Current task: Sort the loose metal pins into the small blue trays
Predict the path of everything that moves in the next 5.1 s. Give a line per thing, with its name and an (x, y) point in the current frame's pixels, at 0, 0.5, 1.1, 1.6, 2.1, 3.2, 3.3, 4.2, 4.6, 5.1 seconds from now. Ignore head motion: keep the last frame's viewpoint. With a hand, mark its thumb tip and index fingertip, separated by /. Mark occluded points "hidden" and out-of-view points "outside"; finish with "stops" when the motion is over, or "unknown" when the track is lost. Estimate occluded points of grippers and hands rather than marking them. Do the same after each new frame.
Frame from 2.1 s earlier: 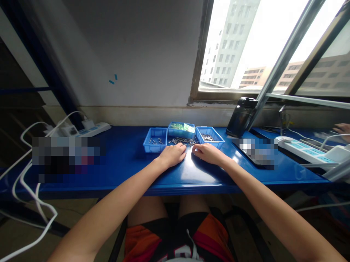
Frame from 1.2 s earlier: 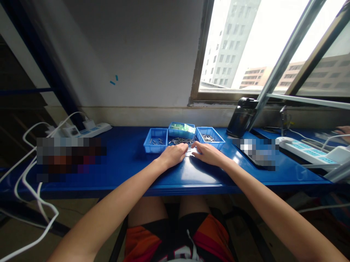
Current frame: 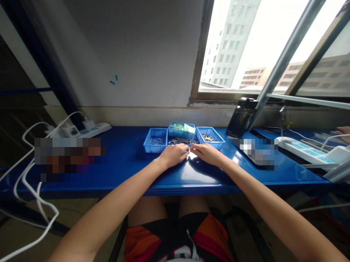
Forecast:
small metal pin: (190, 148) (191, 148) (190, 148) (190, 147) (189, 148) (191, 148) (191, 148) (189, 147) (191, 147) (198, 141)
right hand: (192, 151)/(189, 152) (192, 152)/(191, 154) (193, 153)/(191, 154) (194, 150)/(190, 150) (193, 151)/(191, 153) (193, 153)/(192, 154) (193, 153)/(192, 154) (193, 150)/(191, 151) (194, 151)/(192, 152) (199, 142)/(198, 142)

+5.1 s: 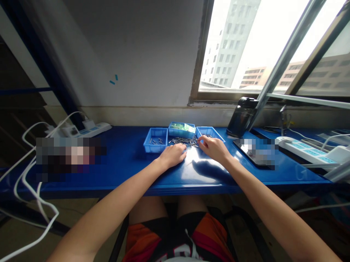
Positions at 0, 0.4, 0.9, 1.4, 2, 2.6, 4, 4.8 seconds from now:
small metal pin: (198, 141) (205, 138) hidden hidden hidden hidden hidden hidden
right hand: (200, 142)/(198, 142) (206, 137)/(206, 136) (196, 150)/(196, 148) (197, 149)/(196, 149) (194, 151)/(193, 152) (191, 152)/(189, 153) (192, 150)/(192, 152) (191, 153)/(191, 156)

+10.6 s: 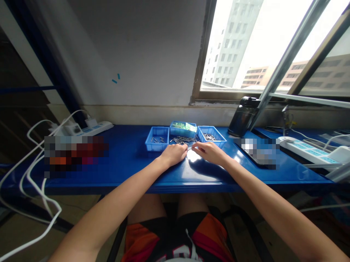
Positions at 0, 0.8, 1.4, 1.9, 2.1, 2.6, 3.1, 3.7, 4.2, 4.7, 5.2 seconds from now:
small metal pin: (190, 147) (191, 147) (192, 146) (192, 146) (199, 141) hidden hidden hidden hidden hidden hidden
left hand: (187, 152)/(185, 151) (187, 151)/(186, 149) (190, 152)/(192, 147) (188, 149)/(186, 149) (188, 149)/(187, 147) (187, 152)/(185, 154) (189, 153)/(187, 153) (188, 151)/(186, 152) (190, 151)/(190, 150) (189, 154)/(191, 152) (189, 151)/(188, 150)
right hand: (194, 150)/(192, 150) (195, 148)/(194, 150) (195, 149)/(193, 151) (196, 146)/(195, 147) (202, 140)/(200, 140) (200, 144)/(200, 145) (196, 151)/(194, 152) (194, 151)/(193, 151) stops

